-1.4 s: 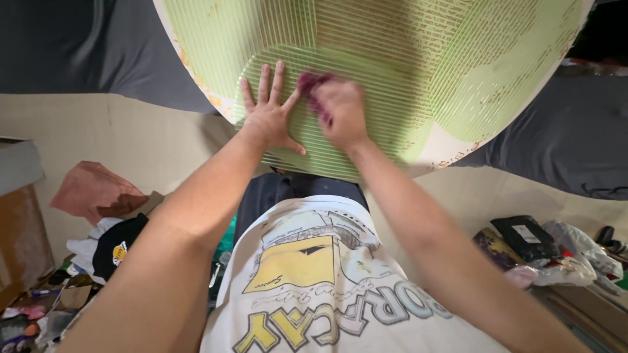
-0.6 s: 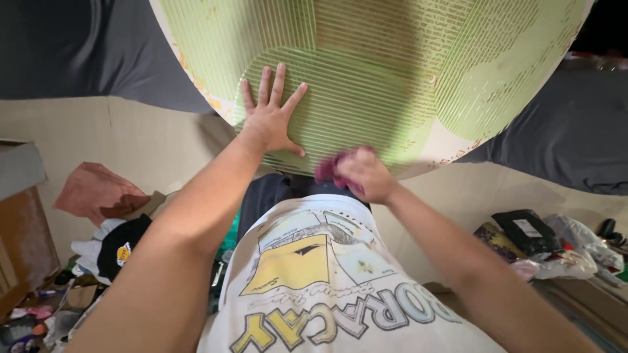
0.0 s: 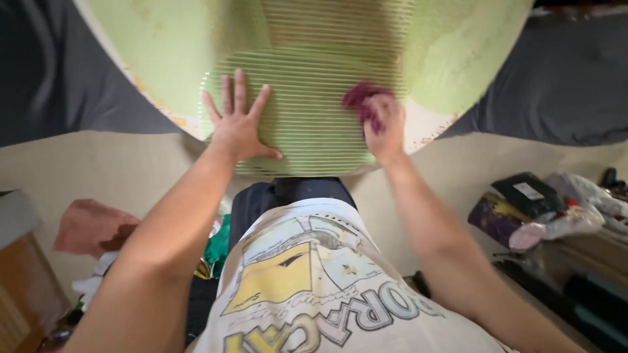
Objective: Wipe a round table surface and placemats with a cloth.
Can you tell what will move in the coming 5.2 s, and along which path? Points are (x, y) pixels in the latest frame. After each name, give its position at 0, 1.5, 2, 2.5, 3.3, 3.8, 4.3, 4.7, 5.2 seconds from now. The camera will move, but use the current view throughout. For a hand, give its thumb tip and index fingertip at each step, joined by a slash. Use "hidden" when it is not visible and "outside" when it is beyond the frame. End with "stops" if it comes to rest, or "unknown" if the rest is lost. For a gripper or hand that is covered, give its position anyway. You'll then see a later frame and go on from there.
magenta cloth: (365, 103) (322, 54) (339, 85) (333, 156) (396, 145) (413, 140) (302, 129) (274, 120) (259, 117)
green striped oval placemat: (297, 114) (294, 112) (297, 111) (293, 115) (272, 129) (298, 128) (296, 125) (301, 122) (302, 123)
left hand: (279, 161)/(266, 84) (282, 161)/(267, 83) (282, 158)/(265, 82) (282, 155)/(264, 85) (214, 178)/(223, 161) (224, 117)/(206, 99) (283, 154)/(244, 105) (283, 155)/(245, 106) (284, 171)/(245, 106)
right hand: (359, 132)/(356, 120) (324, 81)/(320, 63) (338, 114)/(333, 99) (335, 156)/(328, 143) (422, 142)/(401, 122) (439, 139)/(425, 117) (327, 130)/(318, 115) (292, 145)/(288, 124) (285, 126)/(280, 117)

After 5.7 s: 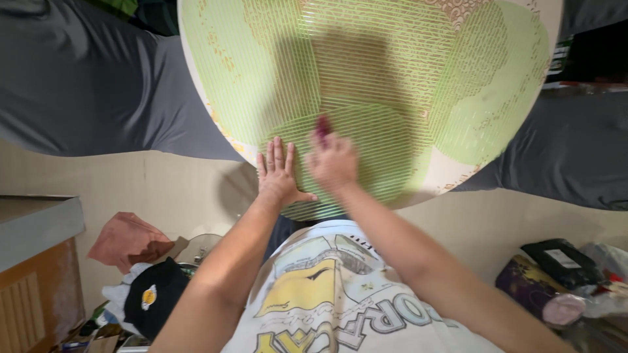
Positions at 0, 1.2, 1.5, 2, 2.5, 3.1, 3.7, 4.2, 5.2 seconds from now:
magenta cloth: (323, 131) (319, 176) (363, 125) (330, 160) (338, 165) (370, 136) (365, 160) (329, 163) (336, 190)
green striped oval placemat: (337, 161) (335, 162) (339, 159) (325, 148) (326, 147) (319, 134) (304, 133) (331, 164) (328, 164)
left hand: (316, 202)/(288, 144) (313, 203)/(288, 143) (316, 200)/(287, 143) (306, 195)/(269, 138) (308, 197)/(270, 139) (311, 187)/(264, 139) (322, 169)/(306, 148) (317, 183)/(303, 139) (318, 189)/(299, 132)
right hand: (312, 156)/(313, 136) (327, 188)/(325, 182) (363, 125)/(364, 120) (338, 160)/(334, 155) (350, 169)/(346, 166) (374, 144)/(376, 137) (372, 154)/(375, 146) (337, 167)/(334, 157) (347, 183)/(343, 178)

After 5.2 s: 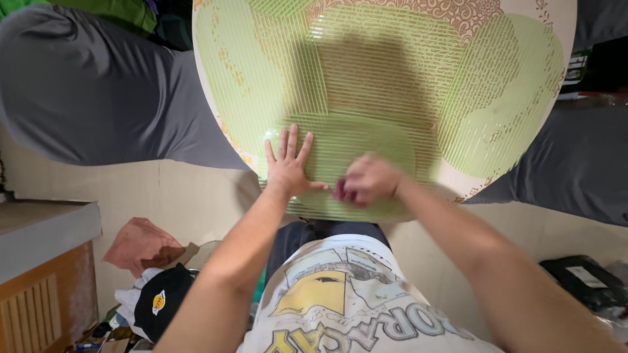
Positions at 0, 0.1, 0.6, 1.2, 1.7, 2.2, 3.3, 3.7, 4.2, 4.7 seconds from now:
magenta cloth: (345, 190) (361, 141) (369, 147) (387, 129) (372, 151) (343, 134) (352, 194) (324, 216) (375, 158) (350, 126)
green striped oval placemat: (338, 165) (337, 164) (333, 161) (333, 151) (335, 152) (333, 150) (330, 150) (322, 130) (300, 144) (318, 161)
left hand: (328, 189)/(309, 133) (328, 190)/(308, 132) (324, 188)/(304, 128) (327, 180)/(298, 122) (327, 179)/(297, 122) (324, 179)/(297, 120) (322, 178)/(296, 119) (322, 161)/(283, 119) (319, 173)/(292, 131) (333, 193)/(310, 136)
right hand: (357, 183)/(353, 179) (373, 146)/(370, 139) (373, 164)/(371, 160) (387, 138)/(393, 133) (368, 164)/(370, 161) (348, 145)/(347, 144) (360, 186)/(357, 180) (338, 212)/(333, 206) (382, 159)/(385, 150) (351, 142)/(352, 139)

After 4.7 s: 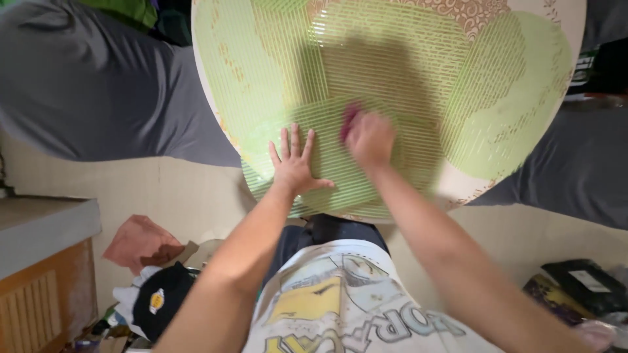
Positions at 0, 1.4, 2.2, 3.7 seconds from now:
magenta cloth: (350, 123) (453, 176) (337, 199) (339, 116)
green striped oval placemat: (318, 157) (328, 150) (349, 164) (339, 165)
left hand: (333, 189)/(310, 132) (247, 179)/(252, 172) (330, 202)/(294, 150) (329, 208)/(292, 156)
right hand: (351, 138)/(352, 135) (469, 167)/(458, 161) (351, 206)/(348, 194) (346, 124)/(348, 116)

